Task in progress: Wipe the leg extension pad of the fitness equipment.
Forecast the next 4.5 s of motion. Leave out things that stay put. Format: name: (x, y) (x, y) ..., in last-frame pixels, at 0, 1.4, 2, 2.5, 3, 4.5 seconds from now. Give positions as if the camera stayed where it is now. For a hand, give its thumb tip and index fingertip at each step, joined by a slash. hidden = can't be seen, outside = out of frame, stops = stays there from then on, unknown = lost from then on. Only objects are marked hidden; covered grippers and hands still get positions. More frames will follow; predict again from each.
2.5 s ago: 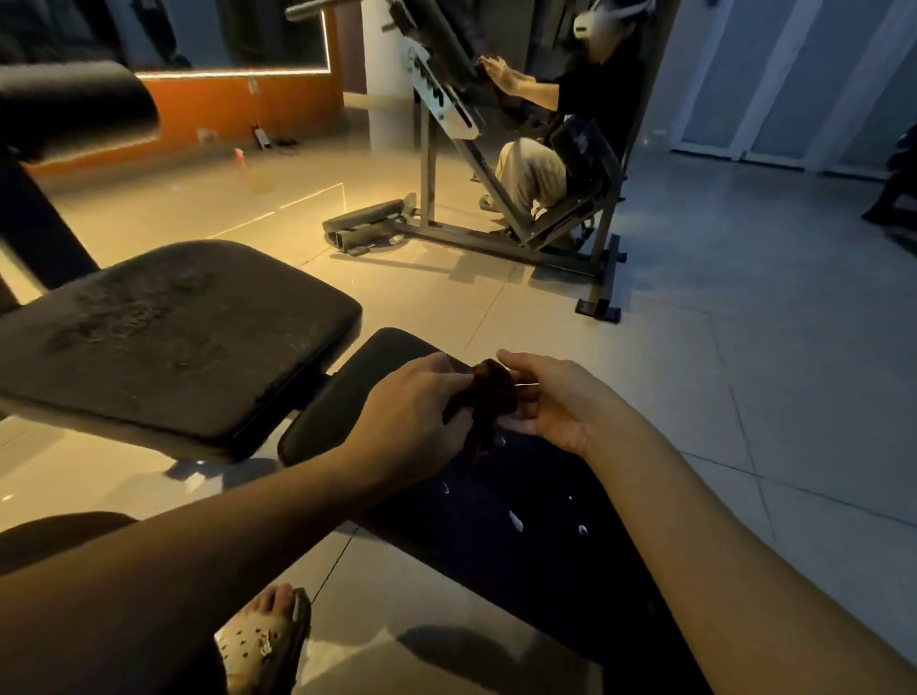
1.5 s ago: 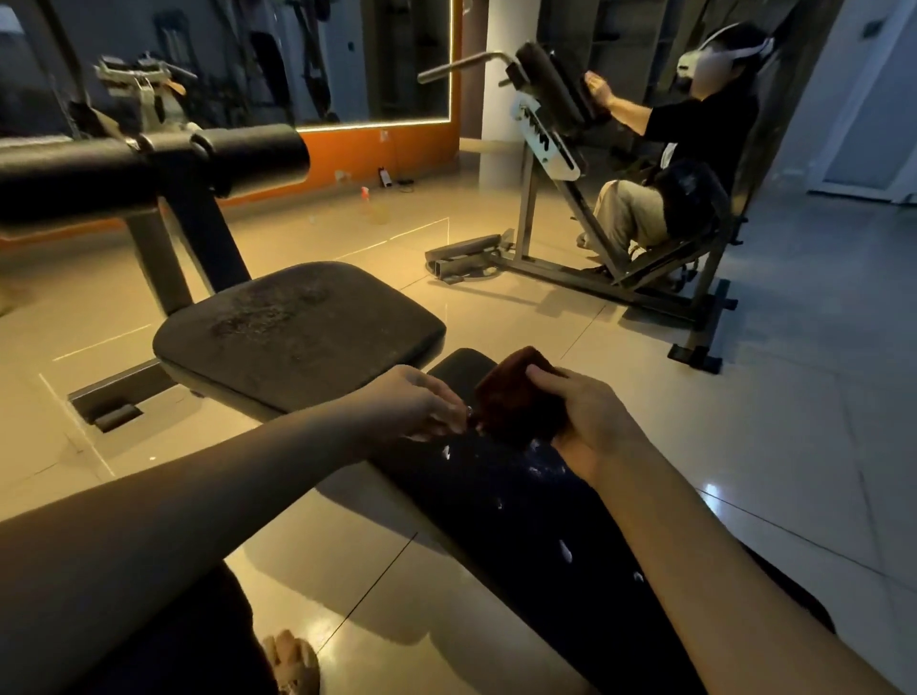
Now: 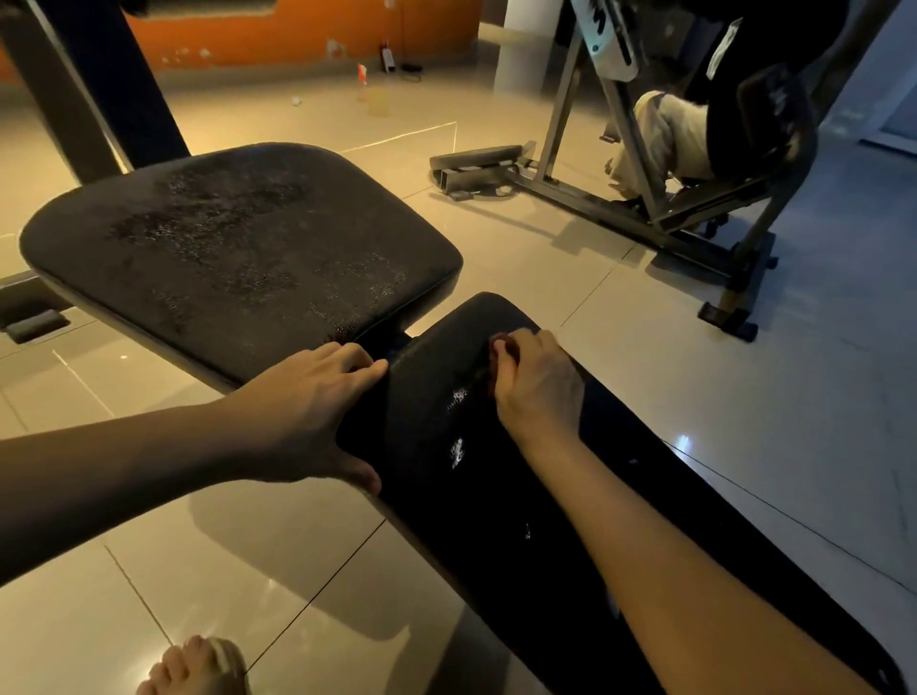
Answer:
dark red cloth: (500, 358) (435, 481) (440, 412) (487, 358) (489, 356) (527, 340)
right hand: (499, 342)/(508, 341) (435, 501)/(433, 475) (451, 421)/(452, 404) (485, 358)/(490, 344) (486, 356)/(491, 345) (526, 338)/(526, 326)

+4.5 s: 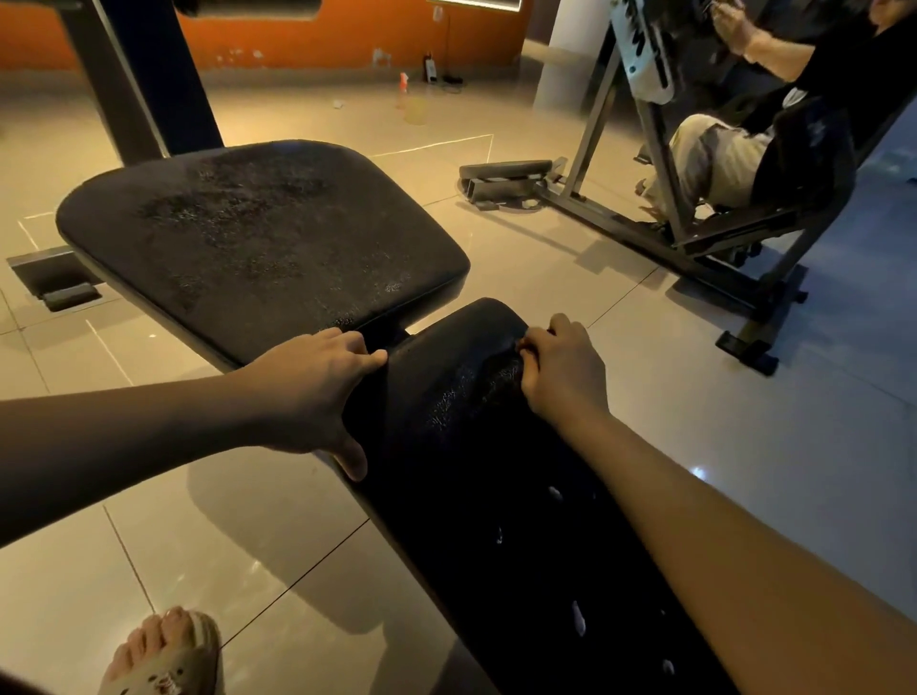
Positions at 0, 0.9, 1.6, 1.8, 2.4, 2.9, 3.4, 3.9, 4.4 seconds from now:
dark red cloth: (523, 348) (514, 369) (510, 344) (430, 452) (516, 367) (515, 327) (469, 348) (393, 395) (421, 432)
right hand: (521, 346)/(524, 335) (512, 374)/(512, 364) (513, 332)/(514, 325) (434, 459)/(431, 452) (518, 366)/(516, 356) (516, 320)/(519, 314) (475, 346)/(468, 334) (403, 395)/(394, 385) (425, 433)/(422, 408)

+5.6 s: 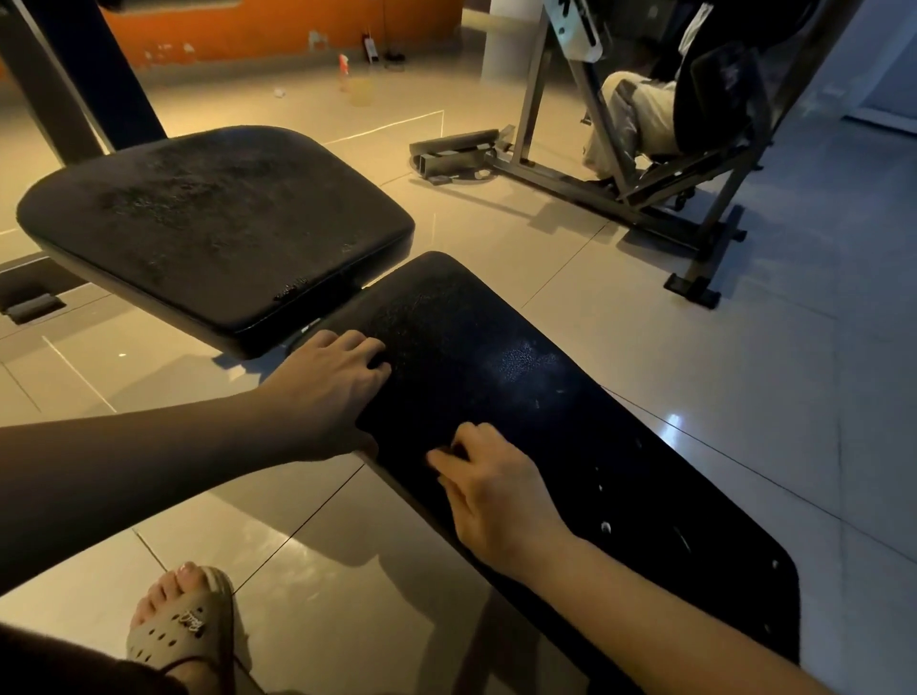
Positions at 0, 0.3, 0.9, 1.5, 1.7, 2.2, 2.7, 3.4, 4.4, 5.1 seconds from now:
dark red cloth: (441, 457) (551, 382) (466, 425) (420, 435) (456, 463) (449, 424) (467, 443) (506, 483) (552, 458) (510, 351)
left hand: (390, 443)/(408, 358) (387, 444)/(402, 362) (384, 447)/(397, 369) (384, 446)/(392, 370) (386, 448)/(393, 376) (388, 443)/(392, 371) (474, 513)/(412, 432) (504, 545)/(418, 455) (533, 547)/(427, 491) (523, 546)/(441, 445)
right hand: (448, 481)/(434, 453) (551, 388)/(546, 376) (474, 431)/(465, 420) (423, 437)/(415, 425) (464, 466)/(449, 445) (452, 425)/(449, 415) (473, 441)/(460, 428) (512, 485)/(493, 482) (567, 464)/(550, 461) (516, 354)/(506, 350)

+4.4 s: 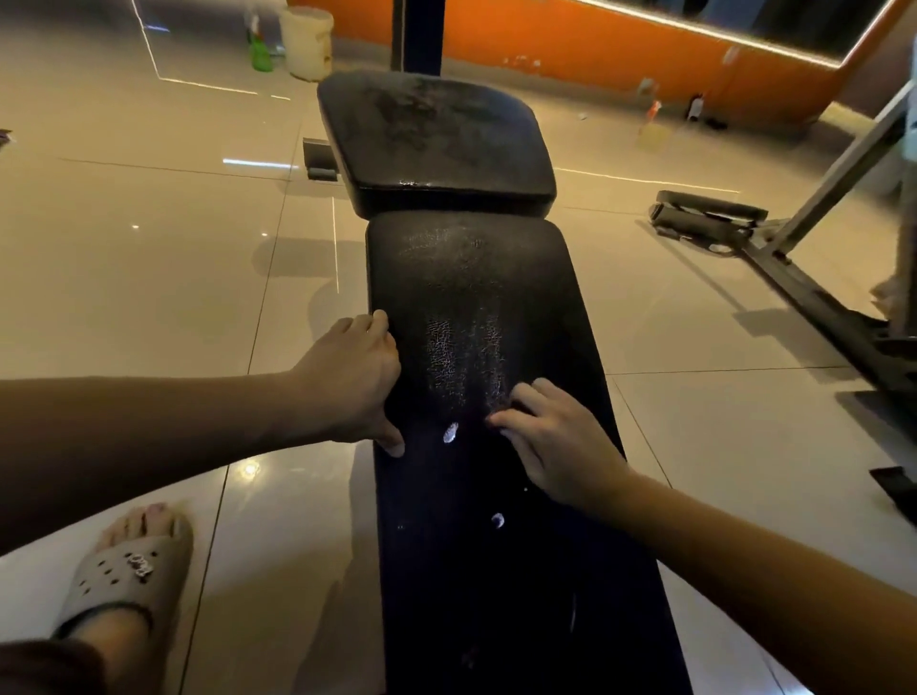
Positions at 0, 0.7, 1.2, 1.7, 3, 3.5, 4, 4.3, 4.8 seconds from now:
dark red cloth: (497, 421) (543, 325) (494, 498) (518, 345) (421, 523) (438, 482) (446, 412) (433, 473) (457, 372)
left hand: (414, 457)/(382, 360) (412, 457)/(419, 340) (424, 460)/(415, 344) (412, 449)/(418, 330) (402, 476)/(399, 348) stops
right hand: (506, 436)/(494, 423) (546, 330)/(542, 325) (497, 508)/(469, 468) (512, 355)/(520, 326) (440, 564)/(428, 544) (434, 492)/(426, 463) (439, 418)/(447, 398) (424, 479)/(428, 454) (445, 378)/(453, 361)

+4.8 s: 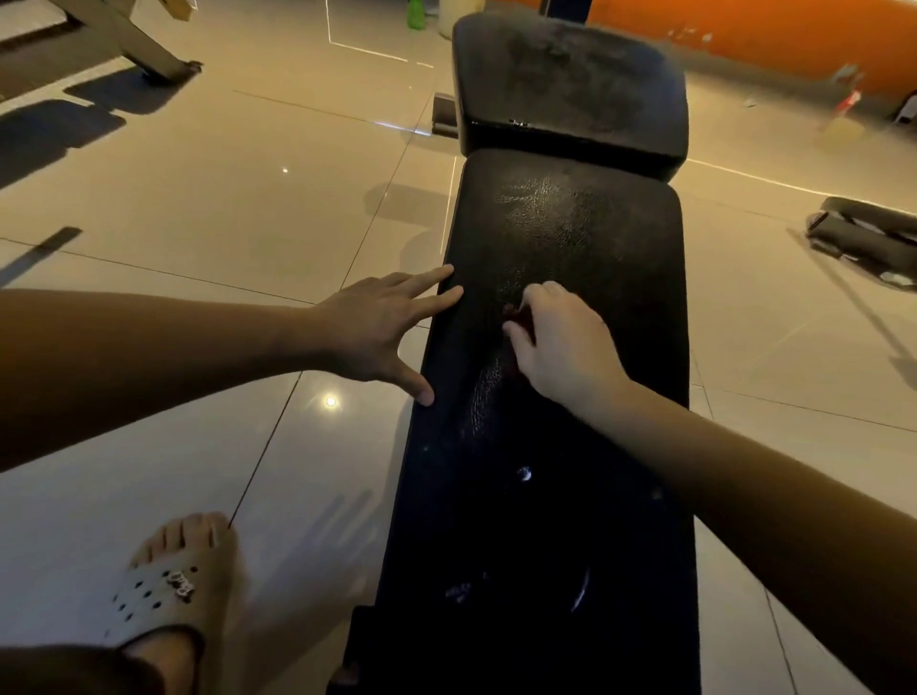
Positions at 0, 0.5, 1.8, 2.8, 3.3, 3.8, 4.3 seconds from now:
dark red cloth: (519, 315) (532, 314) (444, 430) (429, 430) (427, 440) (444, 434) (509, 350)
left hand: (440, 400)/(464, 284) (440, 401)/(464, 283) (433, 428)/(441, 299) (425, 430)/(429, 327) (426, 431)/(431, 334) stops
right hand: (505, 318)/(518, 304) (522, 314)/(535, 301) (441, 450)/(444, 435) (430, 440)/(433, 428) (432, 456)/(431, 446) (450, 445)/(454, 438) (502, 345)/(509, 342)

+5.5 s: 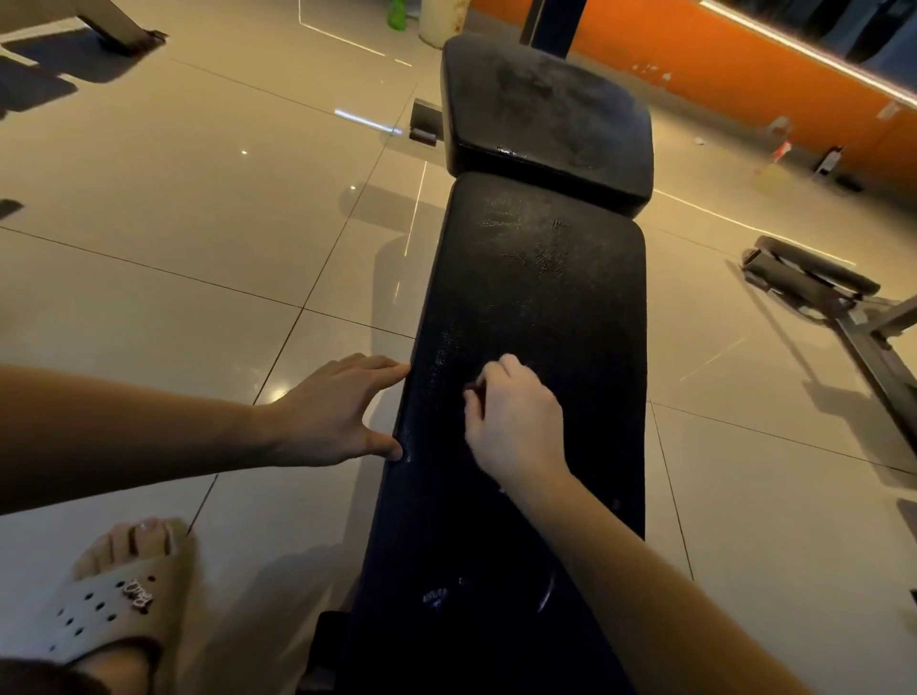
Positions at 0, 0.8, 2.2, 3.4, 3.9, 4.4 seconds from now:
dark red cloth: (477, 388) (427, 375) (554, 373) (585, 399) (565, 401) (502, 497)
left hand: (411, 445)/(418, 352) (410, 445)/(420, 350) (413, 446)/(424, 350) (408, 446)/(425, 363) (442, 512)/(430, 387) (455, 516)/(430, 393)
right hand: (468, 383)/(478, 374) (424, 375)/(439, 354) (528, 391)/(564, 363) (583, 412)/(591, 385) (575, 417)/(574, 393) (502, 514)/(497, 496)

